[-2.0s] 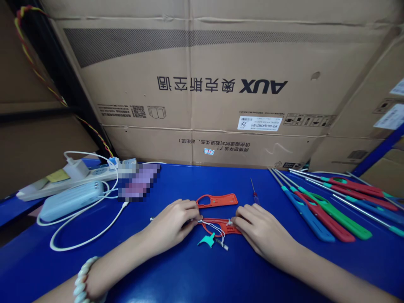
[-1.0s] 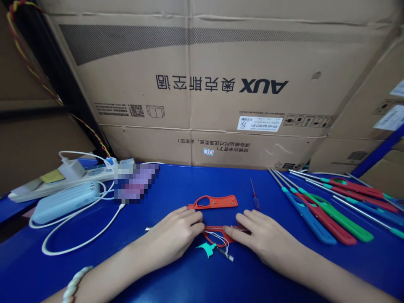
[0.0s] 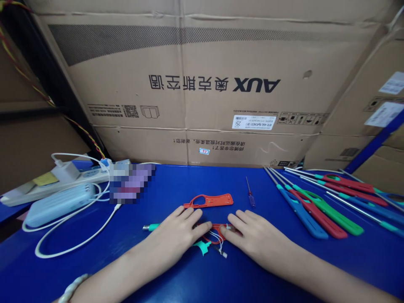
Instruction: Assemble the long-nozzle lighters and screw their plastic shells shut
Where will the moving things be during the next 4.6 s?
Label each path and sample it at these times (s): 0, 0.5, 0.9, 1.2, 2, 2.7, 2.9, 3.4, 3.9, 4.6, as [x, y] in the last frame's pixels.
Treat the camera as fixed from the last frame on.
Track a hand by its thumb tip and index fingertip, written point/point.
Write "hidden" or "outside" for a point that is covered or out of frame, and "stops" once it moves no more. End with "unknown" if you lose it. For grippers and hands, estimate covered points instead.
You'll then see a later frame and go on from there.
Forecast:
red lighter body with metal nozzle: [216, 231] [218, 232] [220, 231] [220, 233] [219, 235] [219, 235] [219, 235] [221, 237] stops
green plastic trigger: [203, 247] [203, 247] [203, 247] [203, 247] [203, 247] [203, 247] [206, 252] [205, 252] [208, 251] [211, 236]
small wired piezo igniter: [223, 254] [223, 254] [223, 254] [223, 254] [223, 254] [225, 246] [224, 244] [226, 235] stops
green nozzle collar: [153, 227] [154, 226] [156, 221] [153, 229] [153, 229] [152, 231] [152, 233] [150, 236] hidden hidden
left hand: [194, 229]/[212, 226] [197, 231]/[215, 230] [202, 232]/[215, 234] [204, 235]/[217, 234] [201, 237]/[218, 236] [195, 249]/[209, 250] [201, 250]/[210, 250] [202, 248]/[216, 251] [205, 246]/[214, 250] [212, 234]/[213, 236]
right hand: [232, 232]/[223, 229] [231, 232]/[222, 228] [231, 233]/[224, 228] [233, 232]/[225, 229] [232, 246]/[234, 247] [229, 246]/[229, 249] [231, 240]/[229, 246] [233, 232]/[231, 238] stops

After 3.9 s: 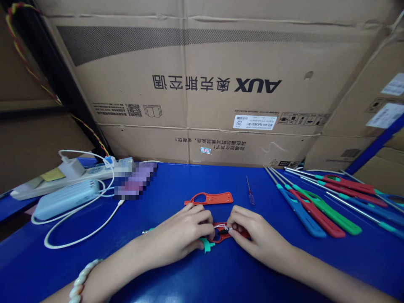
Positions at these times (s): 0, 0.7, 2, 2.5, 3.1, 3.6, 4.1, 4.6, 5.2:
green plastic trigger: [208, 244] [211, 231] [216, 229] [218, 228] [218, 228] [218, 226] [218, 225] [218, 226] [219, 230]
left hand: [205, 241]/[213, 245] [212, 230]/[213, 231] [215, 226]/[217, 229] [216, 225]/[219, 228] [217, 226]/[220, 229] [216, 225]/[218, 225] [215, 220]/[221, 223] [211, 220]/[217, 226] [214, 222]/[216, 229]
right hand: [233, 229]/[231, 235] [232, 226]/[229, 233] [230, 225]/[231, 232] [230, 225]/[231, 232] [229, 224]/[231, 233] [228, 225]/[230, 232] [228, 221]/[232, 229] [229, 224]/[232, 231] [230, 228]/[233, 236]

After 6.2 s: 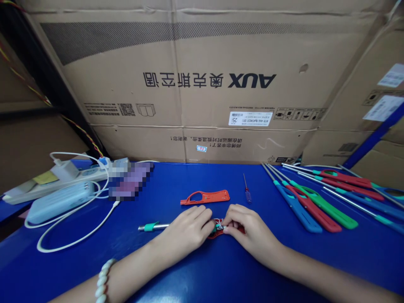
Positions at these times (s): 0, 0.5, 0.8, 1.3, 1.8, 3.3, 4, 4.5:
red plastic shell cover: [208, 197] [208, 197] [208, 197] [208, 197] [208, 197] [209, 199] [211, 203] [213, 204]
left hand: [214, 226]/[212, 227] [213, 225]/[211, 228] [213, 226]/[211, 227] [207, 224]/[209, 231] [201, 214]/[206, 218] [188, 202]/[193, 206] [193, 203]/[198, 204] [195, 207]/[200, 209]
right hand: [226, 228]/[227, 233] [225, 228]/[230, 233] [229, 226]/[229, 235] [232, 236]/[224, 236] [228, 230]/[223, 232] [231, 207]/[222, 206] [234, 204]/[233, 209] [234, 207]/[222, 193]

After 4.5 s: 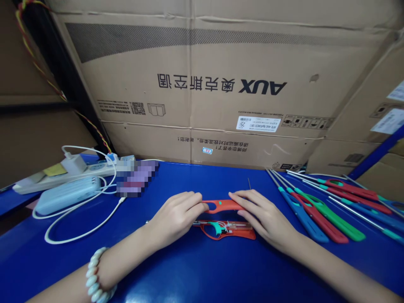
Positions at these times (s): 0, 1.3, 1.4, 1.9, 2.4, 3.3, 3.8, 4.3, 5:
red lighter body with metal nozzle: [224, 231] [224, 232] [223, 232] [224, 231] [223, 222] [222, 227] [225, 209] [230, 203] [231, 204]
red plastic shell cover: [221, 205] [225, 227] [225, 227] [225, 227] [224, 217] [222, 224] [226, 207] [232, 200] [232, 202]
green nozzle collar: hidden hidden hidden hidden [163, 207] [160, 209] [174, 197] [188, 186] [192, 192]
left hand: [204, 208]/[207, 210] [203, 223]/[207, 224] [205, 222]/[207, 225] [204, 222]/[206, 224] [204, 217]/[206, 217] [213, 220]/[211, 222] [201, 200]/[203, 181] [189, 188]/[190, 188] [193, 192]/[194, 192]
right hand: [241, 210]/[229, 196] [243, 236]/[232, 224] [242, 236]/[232, 225] [241, 238]/[235, 227] [238, 225]/[238, 227] [233, 235]/[233, 234] [238, 218]/[242, 219] [243, 211]/[246, 211] [242, 212]/[247, 214]

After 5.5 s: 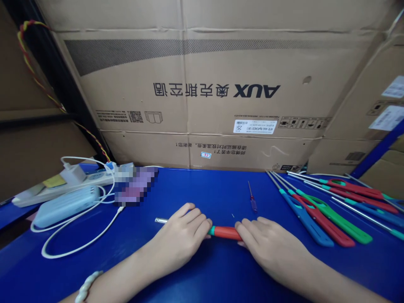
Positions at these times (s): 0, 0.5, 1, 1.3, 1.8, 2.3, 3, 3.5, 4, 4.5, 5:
red lighter body with metal nozzle: [226, 234] [222, 231] [221, 230] [212, 214] [215, 233] [220, 239] [215, 228] [217, 232] [217, 231] [219, 235] [219, 234]
red plastic shell cover: [227, 231] [223, 229] [222, 229] [213, 216] [216, 237] [221, 245] [216, 234] [219, 238] stops
green nozzle collar: [211, 231] hidden hidden hidden hidden hidden hidden [168, 226] hidden hidden hidden
tiny metal screw: [233, 215] [233, 215] [233, 215] [233, 215] [232, 216] [232, 216] [233, 213] [228, 226] stops
left hand: [211, 228]/[211, 228] [215, 232]/[214, 227] [216, 233]/[221, 217] [207, 218]/[209, 214] [210, 234]/[213, 230] [214, 247]/[214, 242] [211, 238]/[213, 231] [211, 237]/[227, 232] [213, 238]/[229, 231] [214, 243]/[226, 235] [212, 243]/[227, 234]
right hand: [242, 235]/[235, 228] [228, 239]/[231, 239] [232, 234]/[231, 226] [239, 211]/[232, 210] [236, 214]/[234, 220] [235, 213]/[233, 220] [235, 211]/[235, 219] [234, 229]/[227, 232] [234, 229]/[227, 234] [230, 234]/[229, 240] [233, 235]/[228, 239]

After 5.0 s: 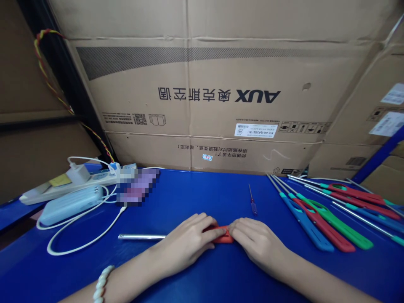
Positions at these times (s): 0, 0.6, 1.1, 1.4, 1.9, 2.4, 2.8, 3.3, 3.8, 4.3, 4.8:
red lighter body with metal nozzle: [220, 236] [215, 227] [215, 227] [215, 227] [217, 228] [218, 230] [217, 230] [218, 230] [220, 234] [223, 238] [221, 233]
red plastic shell cover: [220, 242] [217, 233] [216, 232] [216, 232] [218, 234] [219, 236] [218, 236] [219, 236] [221, 240] [224, 244] [222, 239]
small purple-handled screwdriver: [253, 204] [253, 204] [252, 197] [257, 194] [252, 203] [246, 209] [245, 208] [246, 202] [243, 211] [239, 205] [235, 197]
left hand: [213, 244]/[227, 236] [210, 232]/[224, 228] [210, 232]/[223, 229] [209, 234]/[223, 228] [212, 235]/[227, 227] [213, 236]/[228, 228] [215, 236]/[229, 227] [215, 236]/[230, 228] [215, 241]/[231, 232] [215, 246]/[233, 238] [214, 239]/[232, 229]
right hand: [233, 237]/[228, 241] [237, 224]/[228, 216] [256, 214]/[252, 222] [260, 208]/[246, 208] [254, 203]/[247, 203] [250, 208]/[243, 210] [249, 208]/[242, 210] [251, 201]/[246, 204] [248, 214]/[240, 212] [232, 211]/[236, 207] [233, 203]/[227, 196]

